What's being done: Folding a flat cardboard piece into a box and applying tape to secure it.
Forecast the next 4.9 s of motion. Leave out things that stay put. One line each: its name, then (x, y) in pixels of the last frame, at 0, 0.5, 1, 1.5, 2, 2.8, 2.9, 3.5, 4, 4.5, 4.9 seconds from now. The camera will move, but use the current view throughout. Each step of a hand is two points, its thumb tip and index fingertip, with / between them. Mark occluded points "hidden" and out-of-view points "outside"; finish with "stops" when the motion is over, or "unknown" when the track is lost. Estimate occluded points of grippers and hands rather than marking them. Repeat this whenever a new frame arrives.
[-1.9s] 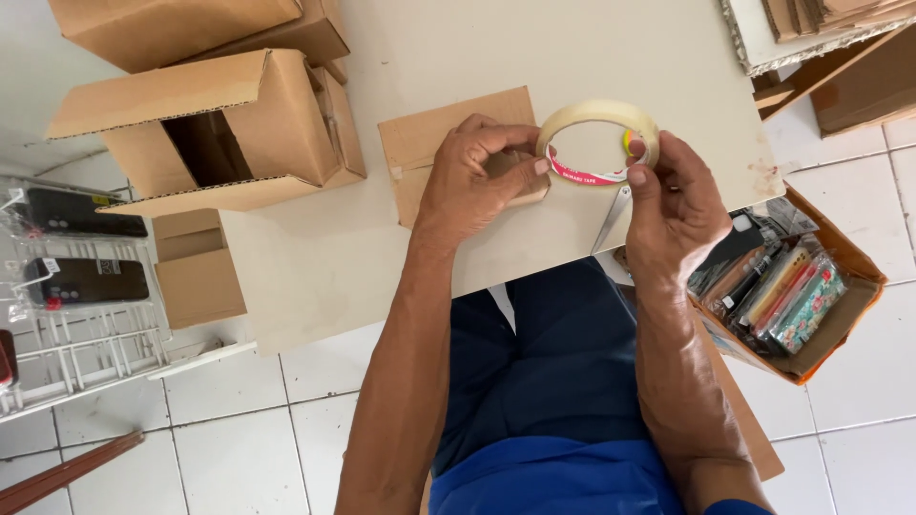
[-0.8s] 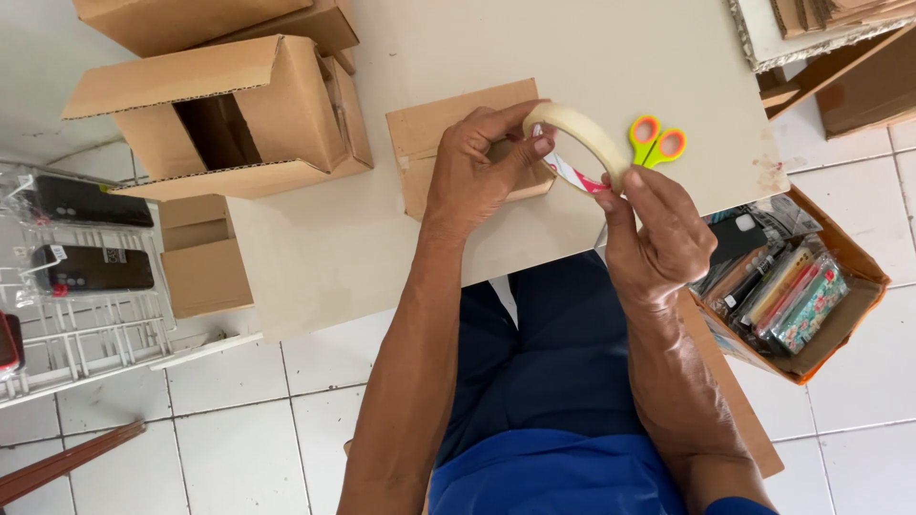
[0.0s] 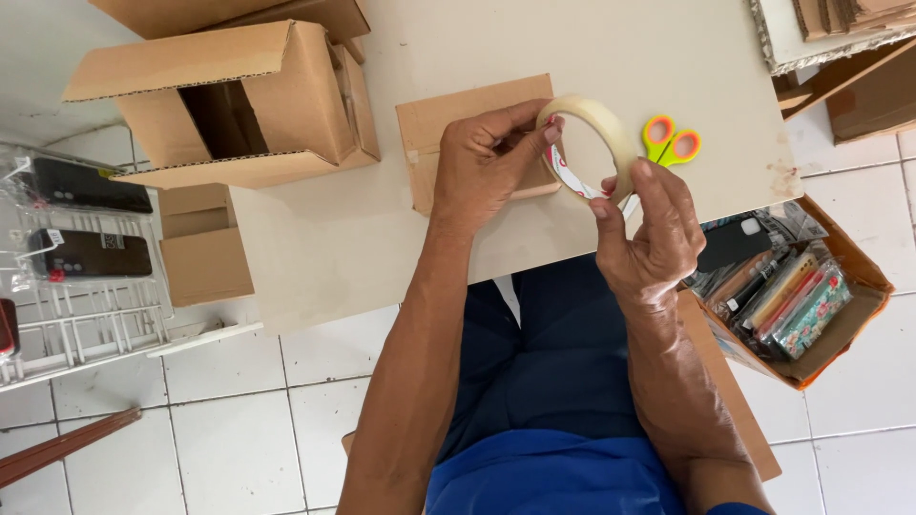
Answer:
roll of clear tape: (587, 149) (588, 136) (585, 149) (582, 142) (591, 137) (582, 137) (585, 139) (586, 143) (589, 138) (602, 124) (604, 114)
left hand: (558, 126)/(563, 108) (557, 121)/(561, 91) (552, 129)/(555, 105) (550, 129)/(562, 115) (547, 142)/(561, 120) (546, 128)/(548, 103) (555, 123)/(542, 82) (550, 125)/(549, 96) (551, 127)/(550, 96) (569, 162)/(575, 139) (576, 172)/(572, 145)
right hand: (601, 196)/(635, 171) (597, 184)/(643, 146) (607, 180)/(636, 155) (587, 198)/(625, 174) (609, 188)/(641, 146) (599, 179)/(637, 135) (602, 177)/(640, 148) (598, 180)/(640, 136) (617, 174)/(650, 130) (660, 114)/(650, 95) (625, 122)/(641, 104)

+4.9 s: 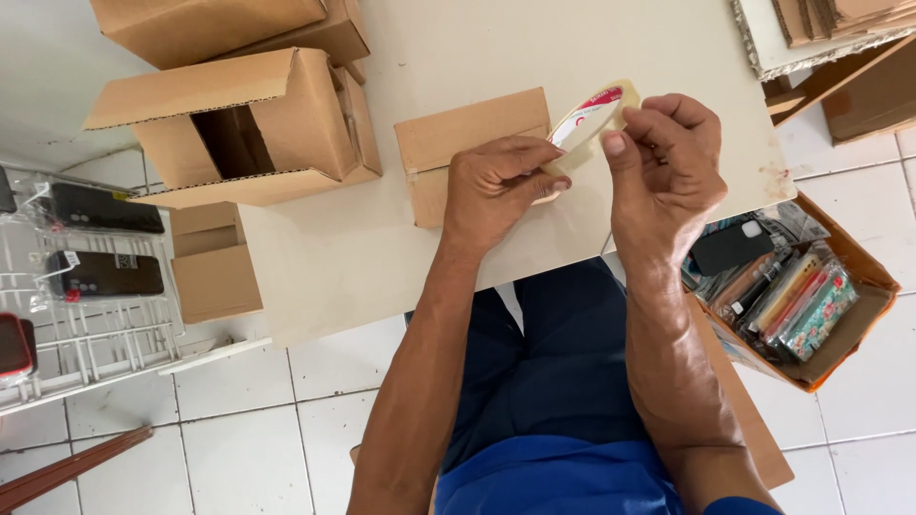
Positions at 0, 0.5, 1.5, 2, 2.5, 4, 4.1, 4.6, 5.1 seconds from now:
roll of clear tape: (593, 124) (591, 127) (577, 118) (578, 118) (593, 128) (587, 163) (586, 149) (549, 111) (551, 108)
left hand: (570, 180)/(564, 154) (570, 184)/(567, 162) (568, 178)/(569, 164) (571, 179)/(571, 166) (571, 174)/(573, 152) (559, 174)/(556, 141) (564, 179)/(559, 143) (556, 180)/(559, 150) (547, 167)/(558, 151)
right hand: (612, 131)/(627, 113) (600, 145)/(624, 128) (592, 152)/(614, 123) (591, 153)/(599, 157) (602, 155)/(605, 111) (631, 139)/(636, 152) (621, 136)/(632, 140) (552, 137)/(579, 101) (568, 127)/(587, 142)

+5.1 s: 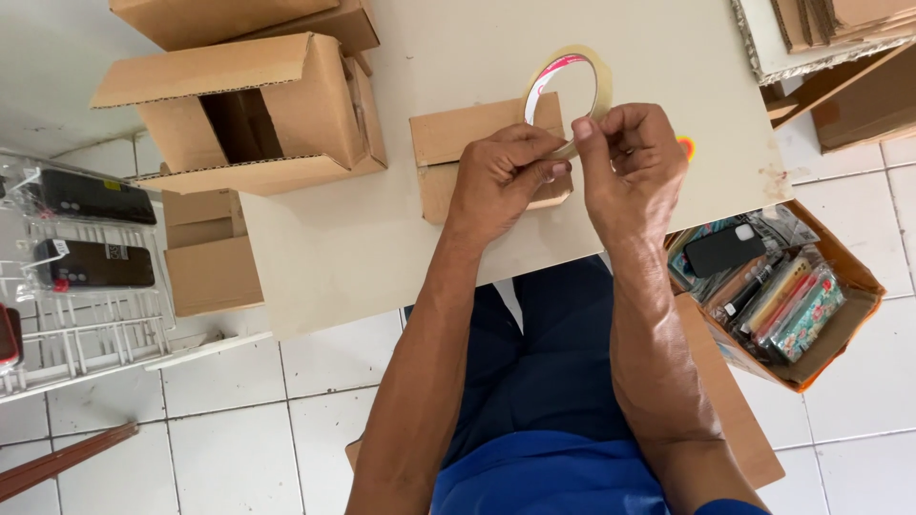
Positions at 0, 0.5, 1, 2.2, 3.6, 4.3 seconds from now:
left hand: (559, 162)/(571, 146) (566, 165)/(571, 151) (569, 167)/(576, 151) stops
right hand: (584, 122)/(602, 138) (589, 124)/(612, 110) (587, 134)/(602, 144) (598, 131)/(615, 119) (598, 141)/(624, 116) (599, 140)/(609, 135)

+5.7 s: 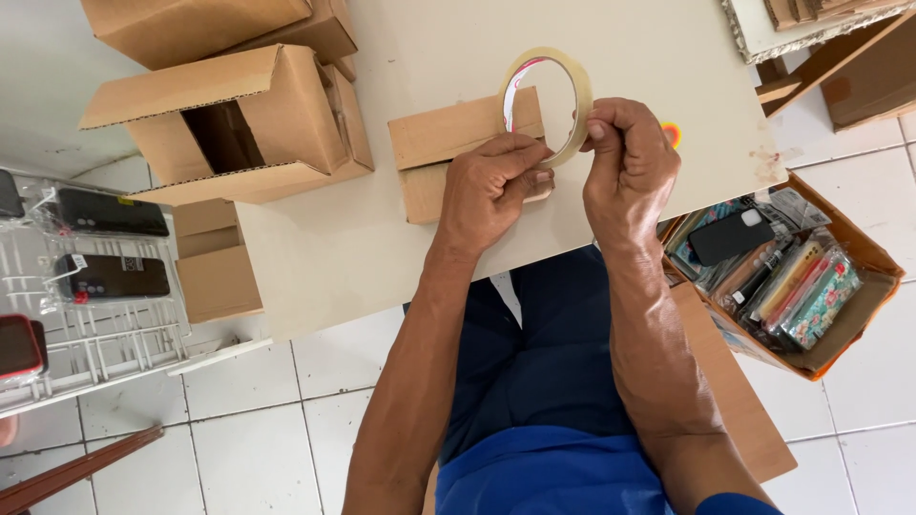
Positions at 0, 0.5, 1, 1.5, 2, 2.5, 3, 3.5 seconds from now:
roll of clear tape: (545, 106) (561, 118) (590, 117) (612, 125) (630, 202) (636, 294) (648, 333) (622, 334)
left hand: (553, 170)/(559, 156) (554, 180)/(561, 166) (549, 169)/(548, 140) (474, 147)/(513, 117) (630, 308)/(615, 232) (633, 378)/(646, 324) (661, 441)/(638, 414) (590, 428)/(613, 381)
right hand: (601, 114)/(591, 122) (637, 111)/(622, 87) (637, 141)/(631, 100) (624, 204)/(643, 164) (593, 282)/(617, 274) (653, 220)/(650, 225) (697, 305)/(695, 305) (654, 371)/(676, 320)

